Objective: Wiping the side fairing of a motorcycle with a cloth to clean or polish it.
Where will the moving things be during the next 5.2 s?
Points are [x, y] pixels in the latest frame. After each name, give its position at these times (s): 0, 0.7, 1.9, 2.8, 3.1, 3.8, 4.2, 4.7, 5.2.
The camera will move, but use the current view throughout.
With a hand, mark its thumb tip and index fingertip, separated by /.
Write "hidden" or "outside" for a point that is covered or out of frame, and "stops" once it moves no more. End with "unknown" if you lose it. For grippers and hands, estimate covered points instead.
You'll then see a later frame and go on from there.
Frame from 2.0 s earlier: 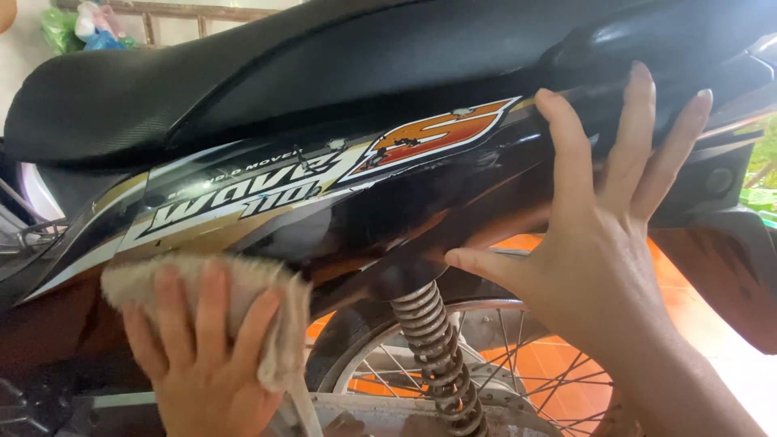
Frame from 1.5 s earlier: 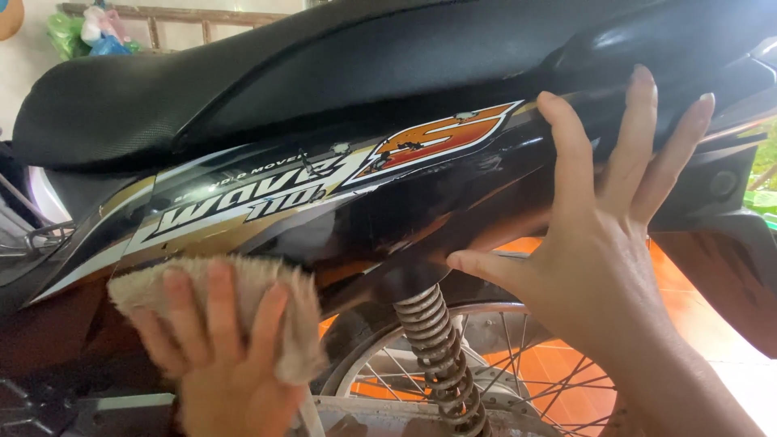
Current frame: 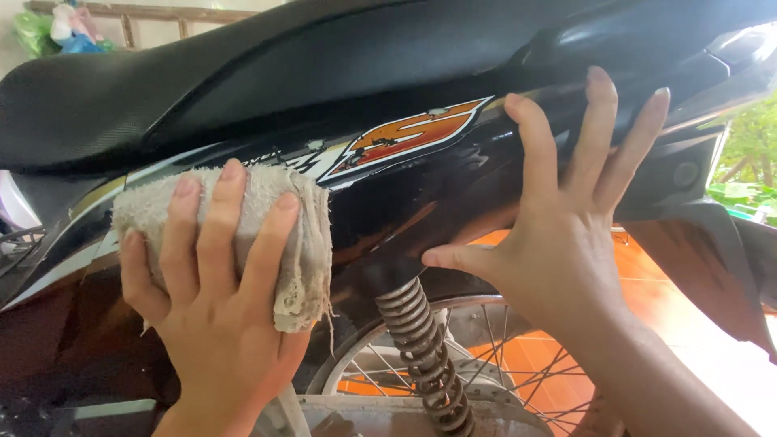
folded beige cloth: [228, 231] [227, 235] [197, 279] [193, 273] [187, 284] [199, 235] [241, 236] [210, 305] [206, 294]
left hand: [320, 267]/[290, 201] [317, 274]/[292, 200] [284, 313]/[258, 250] [276, 296]/[252, 244] [271, 307]/[243, 258] [267, 284]/[247, 214] [308, 276]/[297, 217] [294, 319]/[281, 272] [302, 318]/[267, 262]
right hand: [423, 255]/[502, 107] [426, 254]/[505, 107] [429, 266]/[510, 101] [433, 260]/[515, 96] stops

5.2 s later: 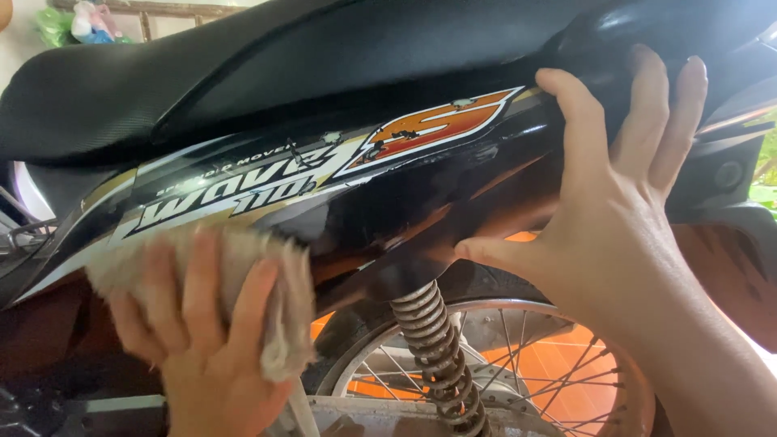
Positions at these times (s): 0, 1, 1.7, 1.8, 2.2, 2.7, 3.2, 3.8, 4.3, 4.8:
folded beige cloth: [210, 286] [221, 208] [249, 219] [202, 271] [231, 288] [193, 308] [192, 287] [268, 245] [197, 296] [216, 289]
left hand: [308, 314]/[274, 255] [285, 237]/[276, 175] [316, 294]/[299, 199] [276, 300]/[265, 241] [323, 321]/[305, 257] [282, 324]/[249, 280] [282, 301]/[249, 256] [346, 326]/[335, 231] [296, 326]/[263, 263] [300, 308]/[276, 267]
right hand: [453, 257]/[541, 82] [453, 255]/[543, 78] [463, 251]/[540, 80] [468, 246]/[538, 80] stops

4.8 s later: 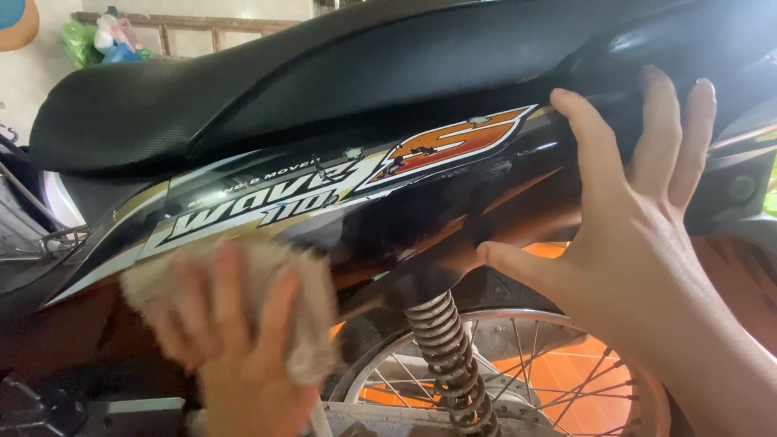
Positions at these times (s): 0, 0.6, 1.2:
folded beige cloth: [238, 297] [311, 257] [224, 301]
left hand: [318, 317]/[296, 277] [374, 339]/[371, 246] [309, 336]/[290, 276]

